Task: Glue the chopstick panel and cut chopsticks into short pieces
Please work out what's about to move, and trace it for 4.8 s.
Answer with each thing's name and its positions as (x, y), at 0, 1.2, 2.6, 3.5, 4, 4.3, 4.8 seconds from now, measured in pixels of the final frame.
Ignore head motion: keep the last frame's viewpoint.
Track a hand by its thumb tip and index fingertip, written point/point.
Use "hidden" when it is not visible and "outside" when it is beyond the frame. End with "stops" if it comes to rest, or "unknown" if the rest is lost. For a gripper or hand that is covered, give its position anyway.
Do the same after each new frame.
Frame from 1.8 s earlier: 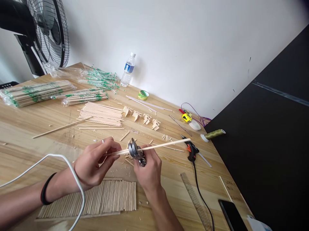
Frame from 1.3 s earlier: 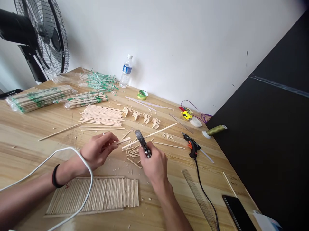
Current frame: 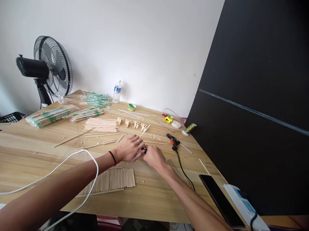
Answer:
grey and black cutter: (144, 149) (146, 137) (148, 139) (151, 143) (146, 144) (139, 146) (132, 150)
wooden chopstick: (144, 131) (135, 136) (134, 143) (134, 142) (133, 143) (133, 145) (134, 148)
left hand: (145, 152)/(141, 148) (123, 151)/(132, 154) (118, 148)/(121, 149) (121, 145)/(118, 150) (117, 143)/(116, 147) (117, 145)/(116, 148) (117, 148)/(116, 151)
right hand: (144, 152)/(143, 152) (138, 134)/(135, 139) (136, 140)/(137, 142) (139, 141)/(137, 143) (142, 141)/(140, 137) (139, 143)/(138, 135) (135, 144)/(132, 140)

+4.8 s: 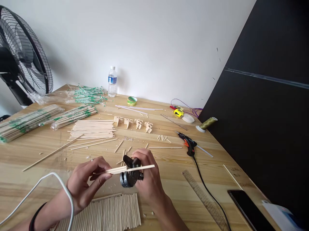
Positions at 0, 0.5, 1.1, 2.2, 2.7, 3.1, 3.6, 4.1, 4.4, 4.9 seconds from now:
grey and black cutter: (131, 174) (128, 175) (127, 162) (128, 164) (141, 154) (147, 152) (138, 149) (137, 148) (137, 152) (136, 152)
wooden chopstick: (134, 169) (132, 170) (129, 158) hidden hidden hidden hidden hidden hidden hidden
left hand: (108, 173)/(107, 176) (107, 175)/(107, 178) (110, 172)/(103, 179) (125, 177)/(135, 159) (146, 162)/(143, 154) (153, 160)/(149, 150) (147, 136)/(137, 136) (146, 133)/(128, 146) (147, 138)/(128, 148) (141, 140)/(128, 146)
right hand: (135, 162)/(130, 158) (135, 163)/(129, 160) (134, 165)/(132, 165) (125, 163)/(124, 159) (140, 156)/(136, 154) (144, 152)/(141, 152) (137, 152)/(138, 152) (137, 154)/(138, 153) (136, 156)/(138, 155) (134, 156)/(139, 155)

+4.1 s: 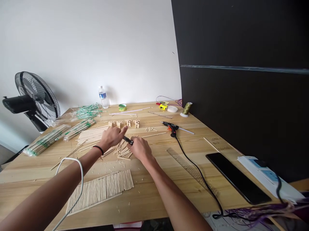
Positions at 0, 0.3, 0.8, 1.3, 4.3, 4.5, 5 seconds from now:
grey and black cutter: (128, 140) (129, 143) (128, 143) (130, 142) (142, 136) (145, 137) (143, 140)
left hand: (128, 126)/(120, 139) (130, 129)/(121, 141) (128, 132)/(121, 140) (131, 136)/(128, 127) (115, 127)/(113, 123) (77, 135)/(76, 133) (49, 157)/(45, 156)
right hand: (128, 144)/(130, 144) (128, 145)/(130, 145) (127, 145)/(131, 146) (129, 142)/(133, 145) (147, 139)/(149, 137) (149, 139)/(148, 141) (142, 140)/(144, 144)

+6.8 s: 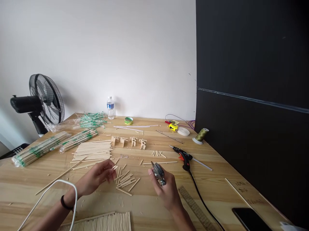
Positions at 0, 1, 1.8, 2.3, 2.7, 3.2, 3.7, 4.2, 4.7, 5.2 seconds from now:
grey and black cutter: (159, 173) (163, 166) (163, 168) (161, 168) (154, 174) (165, 168) (167, 168) (170, 168) stops
wooden chopstick: (88, 166) (88, 166) (88, 166) (100, 165) (127, 173) (131, 179) (134, 176) (137, 175) stops
left hand: (116, 168)/(115, 173) (118, 175)/(121, 171) (111, 165)/(112, 166) (94, 165)/(96, 167) (114, 176)/(116, 179) (103, 181)/(103, 176) (113, 184)/(113, 185) (112, 191)/(117, 187) (113, 190)/(117, 185) (117, 185)/(116, 187)
right hand: (150, 171)/(152, 179) (153, 166)/(153, 174) (152, 167)/(154, 178) (151, 168)/(153, 177) (142, 178)/(141, 177) (150, 170)/(149, 173) (151, 167)/(151, 170) (153, 166)/(154, 167) (152, 167)/(153, 167) (152, 167)/(152, 169)

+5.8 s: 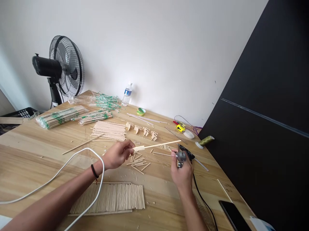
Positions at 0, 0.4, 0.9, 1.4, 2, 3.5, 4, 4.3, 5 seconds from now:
grey and black cutter: (181, 157) (150, 154) (144, 146) (138, 139) (144, 146) (150, 158) (163, 148) (168, 147) (171, 150)
short chopstick pieces bunch: (138, 148) (139, 151) (134, 146) (131, 142) hidden hidden hidden hidden (136, 150)
wooden chopstick: (158, 145) (162, 151) (157, 141) (145, 132) (146, 139) (152, 136) (154, 148) (156, 157) (160, 150)
left hand: (133, 151)/(133, 153) (135, 152)/(135, 155) (131, 147)/(132, 148) (130, 144)/(129, 146) (128, 148)/(128, 146) (151, 157)/(152, 153) (141, 162)/(146, 170) (130, 152)/(137, 151) (134, 153)/(130, 155)
right hand: (172, 154)/(170, 152) (152, 155)/(148, 149) (145, 149)/(144, 144) (138, 144)/(140, 148) (145, 152)/(149, 154) (151, 164)/(154, 165) (155, 145)/(148, 149) (158, 145)/(155, 150) (158, 149)/(156, 150)

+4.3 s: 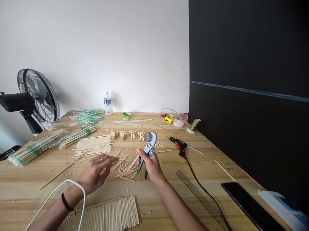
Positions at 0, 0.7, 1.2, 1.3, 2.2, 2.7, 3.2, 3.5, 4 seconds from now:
grey and black cutter: (149, 148) (151, 150) (150, 152) (150, 152) (144, 158) (145, 163) (148, 158) (133, 167) (128, 172)
short chopstick pieces bunch: hidden (119, 160) (118, 166) (118, 166) (120, 170) (120, 170) (115, 165) (117, 169) (117, 172)
wooden chopstick: (133, 163) (134, 156) (130, 160) (129, 160) (129, 163) (128, 165) (125, 162) (130, 166) (129, 169)
left hand: (111, 166)/(118, 162) (116, 165)/(113, 168) (115, 170)/(117, 171) (115, 171)/(118, 171) (118, 174)/(119, 174) (115, 170)/(113, 176) (110, 167)/(110, 171) (112, 170)/(112, 174) (114, 173)/(114, 177)
right hand: (137, 149)/(138, 155) (136, 153)/(137, 154) (135, 155)/(135, 157) (135, 155)/(135, 158) (129, 162)/(129, 164) (130, 163)/(128, 164) (141, 157)/(139, 156) (137, 167)/(130, 159) (133, 166)/(126, 156)

